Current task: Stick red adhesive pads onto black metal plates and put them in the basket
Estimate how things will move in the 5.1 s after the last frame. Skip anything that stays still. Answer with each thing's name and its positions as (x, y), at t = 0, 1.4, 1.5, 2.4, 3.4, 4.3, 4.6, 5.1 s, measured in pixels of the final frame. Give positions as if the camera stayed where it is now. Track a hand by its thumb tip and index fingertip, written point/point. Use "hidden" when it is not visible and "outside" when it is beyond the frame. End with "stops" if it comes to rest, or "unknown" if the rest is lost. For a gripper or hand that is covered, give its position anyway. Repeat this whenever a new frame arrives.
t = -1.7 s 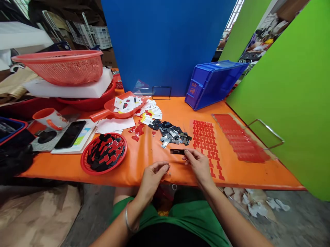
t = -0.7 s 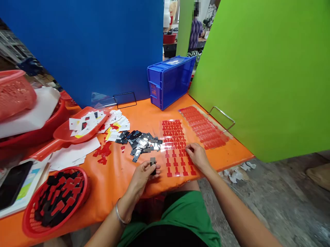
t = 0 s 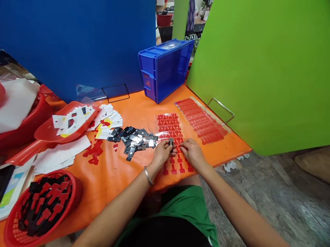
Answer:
black metal plate: (171, 143) (146, 171) (146, 171) (146, 171) (147, 172) (146, 172) (146, 175) (108, 178)
red adhesive pad: (180, 146) (149, 170) (150, 171) (149, 172) (148, 170) (146, 171) (147, 173) (110, 177)
left hand: (173, 145)/(173, 143) (149, 176)/(148, 170) (148, 177)/(148, 170) (148, 176)/(148, 170) (149, 172)/(148, 171) (149, 173)/(149, 171) (149, 172)/(150, 171) (106, 180)/(111, 177)
right hand: (182, 146)/(180, 147) (146, 171)/(151, 169) (145, 172)/(152, 169) (146, 171)/(151, 168) (147, 166)/(150, 167) (145, 168)/(149, 169) (145, 167)/(151, 171) (147, 165)/(150, 170)

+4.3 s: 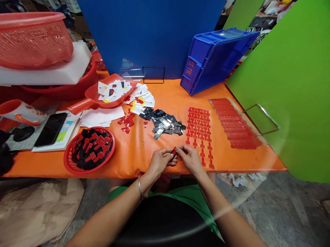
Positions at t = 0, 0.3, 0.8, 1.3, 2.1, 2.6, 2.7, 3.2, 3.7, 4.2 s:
black metal plate: (174, 152) (174, 154) (148, 144) (97, 142) hidden hidden hidden hidden hidden hidden
red adhesive pad: (174, 152) (175, 154) (150, 144) (99, 141) hidden hidden hidden hidden hidden hidden
black metal plate: hidden hidden hidden hidden (165, 153) (175, 152) (177, 152) (177, 150) (170, 144) (168, 144)
left hand: (176, 154)/(176, 152) (178, 153)/(177, 153) (148, 145)/(150, 144) (102, 142)/(103, 136) (163, 148)/(162, 147) (181, 154)/(176, 152) (182, 155)/(179, 152) (183, 152)/(179, 150) (172, 144)/(172, 146) (207, 147)/(208, 141)
right hand: (176, 148)/(177, 151) (177, 147)/(178, 153) (178, 146)/(176, 152) (172, 143)/(170, 144) (173, 155)/(168, 156) (214, 138)/(210, 138) (212, 137)/(209, 136) stops

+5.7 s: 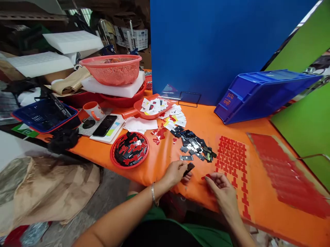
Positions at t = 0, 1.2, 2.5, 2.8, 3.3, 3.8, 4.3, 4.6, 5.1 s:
black metal plate: (189, 169) (189, 170) (190, 170) (190, 170) (190, 170) (190, 170) (189, 170) (153, 144) hidden
red adhesive pad: (207, 177) (193, 172) (193, 172) (192, 170) (192, 169) (192, 168) (191, 170) (154, 144) hidden
left hand: (187, 164)/(190, 169) (189, 177)/(193, 172) (192, 173)/(193, 172) (194, 173)/(193, 174) (194, 173)/(193, 174) (195, 173)/(194, 174) (192, 171)/(193, 172) (152, 148)/(153, 143) (171, 156)/(171, 153)
right hand: (206, 175)/(210, 176) (192, 170)/(195, 172) (193, 172)/(193, 171) (195, 170)/(195, 170) (193, 168)/(195, 169) (193, 166)/(199, 165) (195, 164)/(191, 171) (197, 168)/(193, 167) (199, 161)/(195, 161)

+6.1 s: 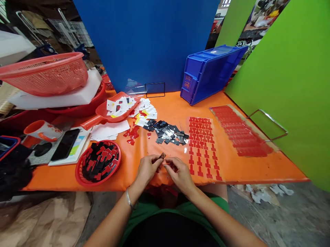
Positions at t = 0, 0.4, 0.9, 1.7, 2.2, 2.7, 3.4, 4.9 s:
black metal plate: (161, 157) (161, 160) (162, 162) (178, 147) (187, 137) (187, 137) (173, 160) (173, 159)
red adhesive pad: hidden hidden hidden hidden (196, 138) (195, 141) (179, 160) (175, 160)
left hand: (164, 159)/(165, 160) (160, 160)/(161, 160) (161, 162)/(162, 161) (183, 148)/(180, 150) (189, 139)/(190, 138) (189, 139)/(190, 139) (176, 165)/(176, 159) (175, 161)/(177, 159)
right hand: (167, 164)/(163, 160) (169, 164)/(161, 155) (168, 164)/(162, 158) (199, 141)/(199, 142) (199, 142)/(196, 141) (200, 141)/(200, 142) (178, 159)/(182, 159) (176, 160)/(176, 160)

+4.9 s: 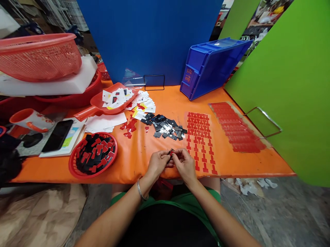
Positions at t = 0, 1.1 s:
right hand: (173, 154)/(174, 154) (173, 151)/(179, 145)

